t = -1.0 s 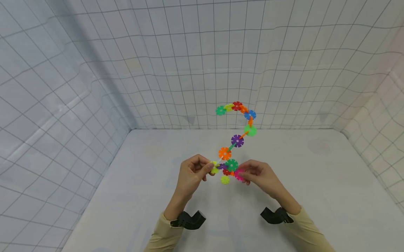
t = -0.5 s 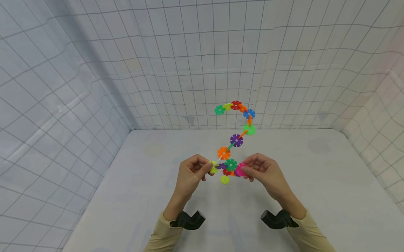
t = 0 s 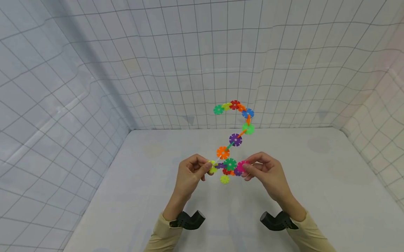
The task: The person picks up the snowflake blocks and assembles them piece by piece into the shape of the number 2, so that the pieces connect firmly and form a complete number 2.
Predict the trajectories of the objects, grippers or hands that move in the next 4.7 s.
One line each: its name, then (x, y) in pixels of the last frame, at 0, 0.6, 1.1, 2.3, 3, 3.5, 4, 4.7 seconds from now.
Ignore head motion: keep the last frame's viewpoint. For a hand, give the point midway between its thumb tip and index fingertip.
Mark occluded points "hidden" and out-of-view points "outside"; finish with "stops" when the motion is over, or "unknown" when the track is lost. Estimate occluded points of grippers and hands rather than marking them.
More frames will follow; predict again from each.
multicolored snowflake block number 2 assembly: (235, 140) (235, 139) (237, 142) (239, 142) (239, 143) stops

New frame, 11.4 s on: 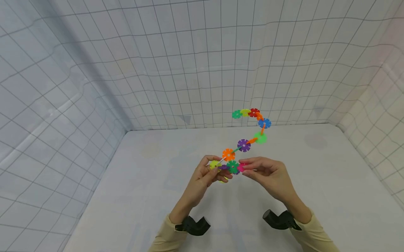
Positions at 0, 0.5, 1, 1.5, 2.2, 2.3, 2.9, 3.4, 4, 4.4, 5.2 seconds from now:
multicolored snowflake block number 2 assembly: (244, 146) (242, 148) (241, 149) (240, 150) (241, 153) (241, 153) (241, 153) (238, 148) (237, 148) (236, 149) (224, 142)
pink snowflake block: (242, 167) (239, 169) (239, 171) (237, 172) (236, 172) (236, 172) (235, 172) (235, 169) (235, 169) (234, 171) (224, 163)
left hand: (213, 163) (217, 167) (215, 169) (216, 170) (215, 169) (214, 169) (215, 169) (215, 167) (218, 168) (223, 171) (210, 166)
right hand: (239, 172) (236, 175) (234, 176) (233, 177) (232, 178) (231, 179) (229, 178) (230, 173) (230, 175) (230, 174) (228, 168)

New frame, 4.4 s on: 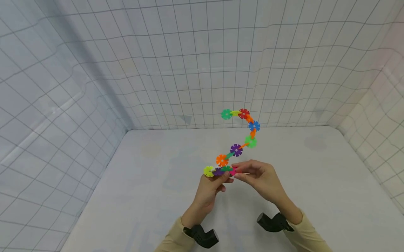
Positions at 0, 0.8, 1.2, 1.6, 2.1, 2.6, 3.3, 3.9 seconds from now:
multicolored snowflake block number 2 assembly: (236, 150) (224, 143) (225, 143) (227, 145) (226, 144) (225, 143) (229, 146) (233, 149)
pink snowflake block: (234, 172) (224, 164) (223, 164) (225, 166) (223, 165) (223, 165) (225, 168) (229, 171)
purple snowflake block: hidden (235, 171) (237, 170) (240, 174) (244, 165) (240, 168) (240, 171) (240, 174)
left hand: (223, 172) (210, 166) (209, 166) (210, 168) (209, 167) (208, 167) (210, 168) (213, 171)
right hand: (230, 175) (228, 169) (228, 172) (232, 174) (237, 162) (233, 166) (232, 168) (234, 173)

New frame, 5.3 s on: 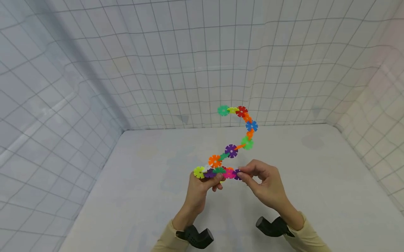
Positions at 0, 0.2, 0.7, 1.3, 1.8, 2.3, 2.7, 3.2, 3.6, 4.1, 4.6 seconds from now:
multicolored snowflake block number 2 assembly: (231, 151) (231, 150) (232, 148) (228, 151) (227, 151) (228, 150) (231, 149) (220, 143) stops
pink snowflake block: (229, 174) (229, 173) (230, 171) (229, 172) (227, 173) (228, 173) (228, 171) (219, 165) stops
purple snowflake block: (238, 174) (238, 173) (239, 171) (237, 172) (234, 173) (236, 173) (237, 171) (229, 165) stops
neon yellow snowflake block: (220, 179) (220, 179) (220, 179) (220, 179) (220, 179) (220, 179) (220, 179) (220, 179) (220, 179) (226, 185) (231, 179)
left hand: (216, 175) (216, 174) (219, 172) (222, 171) (222, 172) (222, 172) (216, 172) (206, 167) stops
right hand: (233, 176) (233, 174) (233, 171) (232, 171) (230, 172) (231, 172) (232, 171) (223, 167) (213, 179) (218, 186) (223, 178)

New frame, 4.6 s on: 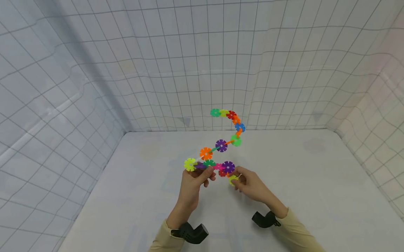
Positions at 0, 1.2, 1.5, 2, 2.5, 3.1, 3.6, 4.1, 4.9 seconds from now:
neon yellow snowflake block: (233, 181) (240, 174) (240, 173) (241, 173) (242, 173) (243, 175) (244, 175) (243, 174) (240, 172)
right hand: (224, 180) (234, 170) (233, 171) (235, 172) (236, 171) (235, 173) (236, 175) (238, 177) (234, 173)

